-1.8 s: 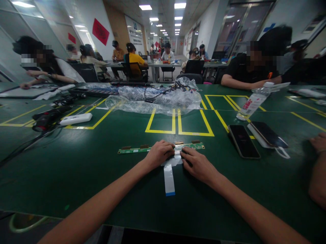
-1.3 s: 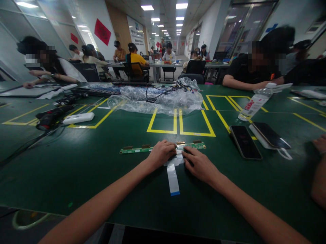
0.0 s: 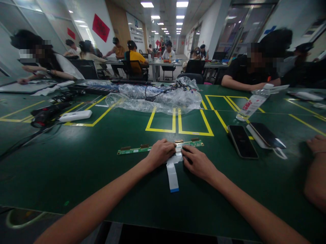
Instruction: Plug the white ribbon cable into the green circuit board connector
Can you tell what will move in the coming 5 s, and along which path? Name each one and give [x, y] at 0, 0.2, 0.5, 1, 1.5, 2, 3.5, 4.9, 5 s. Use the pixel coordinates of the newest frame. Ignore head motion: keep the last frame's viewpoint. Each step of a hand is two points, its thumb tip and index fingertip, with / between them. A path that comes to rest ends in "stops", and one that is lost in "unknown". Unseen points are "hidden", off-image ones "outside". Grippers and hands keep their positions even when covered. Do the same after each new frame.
long green circuit board: [159, 147] [159, 147] [159, 146] [157, 146] [99, 157] [70, 161] [70, 161] [157, 145] [157, 146]
white ribbon cable with blue tip: [172, 170] [172, 170] [172, 169] [162, 173] [115, 169] [100, 167] [168, 169] [170, 171] [170, 172]
left hand: [175, 151]/[174, 151] [175, 151]/[174, 151] [174, 151]/[174, 151] [170, 158]/[174, 151] [115, 157]/[116, 149] [94, 160]/[88, 152] [171, 155]/[171, 147] [174, 154]/[177, 151] [174, 153]/[176, 150]
right hand: [184, 158]/[179, 151] [184, 158]/[179, 151] [183, 158]/[179, 150] [181, 166]/[175, 154] [189, 159]/[182, 151] [187, 160]/[181, 153] [184, 161]/[180, 150] stops

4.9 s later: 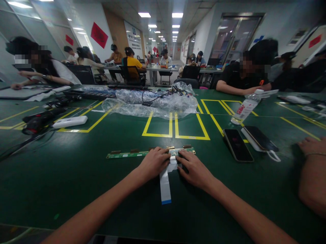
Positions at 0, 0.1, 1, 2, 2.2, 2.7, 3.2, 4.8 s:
long green circuit board: [151, 153] [151, 154] [148, 154] [148, 155] [148, 153] [88, 169] [57, 172] [57, 172]
white ribbon cable with blue tip: [165, 179] [165, 179] [157, 179] [157, 178] [157, 179] [106, 181] hidden [165, 177]
left hand: [169, 161]/[172, 157] [169, 160]/[171, 156] [164, 159]/[165, 160] [164, 158]/[166, 159] [163, 162]/[169, 157] [108, 167]/[109, 158] unknown

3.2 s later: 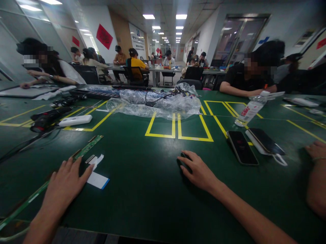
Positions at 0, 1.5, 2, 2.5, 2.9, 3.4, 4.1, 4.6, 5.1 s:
long green circuit board: [64, 170] [64, 170] [69, 167] [75, 169] [145, 155] [159, 152] [158, 153] stops

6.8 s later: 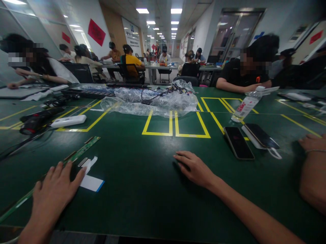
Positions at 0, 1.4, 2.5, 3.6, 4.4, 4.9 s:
long green circuit board: [61, 169] [61, 169] [61, 170] [153, 151] [151, 152] [150, 153]
white ribbon cable with blue tip: [88, 178] [165, 178] [165, 177] [166, 178] [162, 176] [163, 175]
left hand: [84, 172]/[76, 163] [170, 162]/[172, 154] [85, 169]/[80, 164] [170, 155]/[173, 153] [168, 155]/[173, 154] [167, 154]/[172, 154]

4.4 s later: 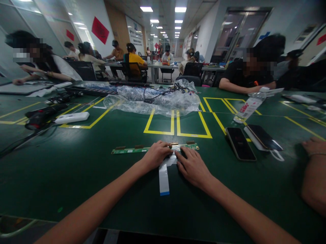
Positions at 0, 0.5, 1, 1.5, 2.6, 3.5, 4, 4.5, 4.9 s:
long green circuit board: [154, 149] [153, 150] [153, 149] [146, 152] [67, 166] [67, 166] [67, 166] [66, 167] [101, 164]
white ribbon cable with blue tip: [164, 173] [164, 173] [164, 173] [155, 178] [102, 169] [171, 175] stops
left hand: [170, 153]/[175, 152] [169, 152]/[174, 152] [169, 153]/[174, 152] [162, 164]/[168, 153] [100, 159]/[95, 151] [176, 162]/[176, 150] [153, 157]/[152, 145] [94, 163]/[85, 156] [128, 164]/[125, 154]
right hand: [179, 162]/[175, 151] [180, 160]/[176, 151] [180, 162]/[176, 151] [185, 159]/[180, 150] [184, 161]/[179, 154] stops

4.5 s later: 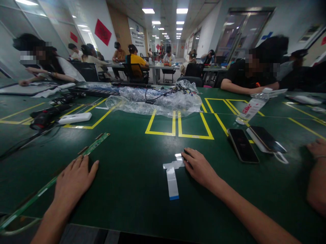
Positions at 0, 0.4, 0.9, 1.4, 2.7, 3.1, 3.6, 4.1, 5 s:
long green circuit board: [69, 168] [104, 166] [158, 152] [157, 152] [155, 153] [157, 153] [156, 153] [156, 155] [141, 160]
white ribbon cable with blue tip: [171, 176] [171, 176] [174, 180] [172, 176] [170, 176] [171, 177] [170, 177] [172, 176] [153, 188]
left hand: [96, 164]/[87, 157] [130, 166]/[127, 155] [177, 159]/[178, 155] [174, 156]/[177, 153] [174, 155]/[175, 155] [174, 156]/[176, 155] [173, 156]/[176, 155] [175, 155]/[175, 155] [158, 172]/[162, 160]

